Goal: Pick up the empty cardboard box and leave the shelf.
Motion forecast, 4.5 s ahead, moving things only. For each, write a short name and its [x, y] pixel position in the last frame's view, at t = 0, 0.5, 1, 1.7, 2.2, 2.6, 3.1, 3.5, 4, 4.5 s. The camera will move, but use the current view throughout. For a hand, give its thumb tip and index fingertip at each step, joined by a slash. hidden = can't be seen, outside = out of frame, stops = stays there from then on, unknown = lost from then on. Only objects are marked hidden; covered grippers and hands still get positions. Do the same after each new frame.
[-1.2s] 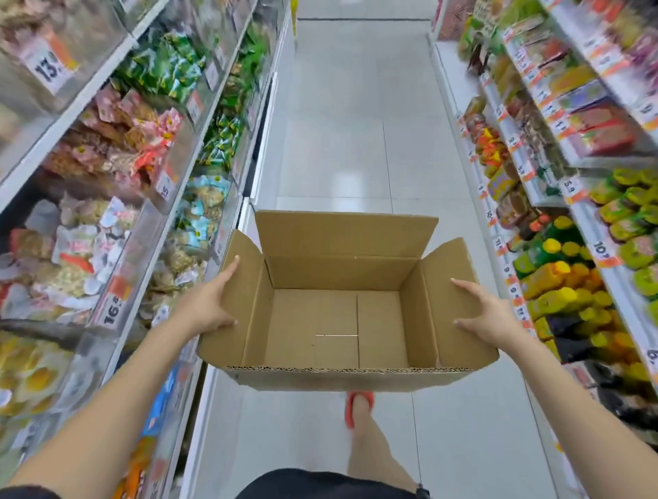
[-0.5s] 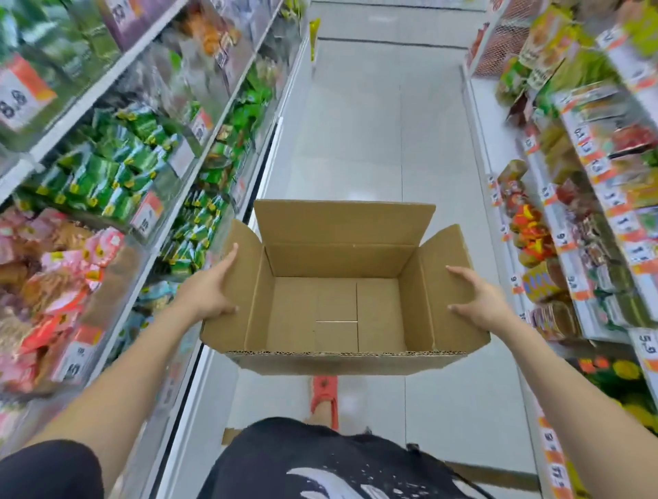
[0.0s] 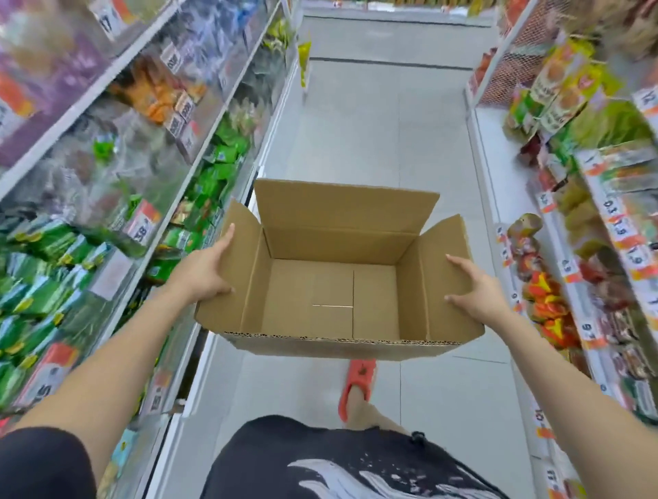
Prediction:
open empty cardboard box: [340, 274] [357, 142] [358, 63] [368, 3] outside outside [327, 14] [320, 42] [321, 79] [318, 89]
left hand: [236, 293]/[232, 222] [279, 152]/[274, 102] [299, 65]/[297, 28] [322, 7]/outside outside outside [322, 30]/[301, 21] [319, 58]/[301, 51] [322, 94]/[305, 90] [321, 107]/[306, 103]
right hand: [445, 301]/[447, 259] [435, 156]/[435, 129] [419, 80]/[421, 61] [415, 14]/[417, 2] outside outside [345, 3]/[334, 1] [334, 31]/[323, 31] [333, 66]/[323, 67] [331, 74]/[320, 74]

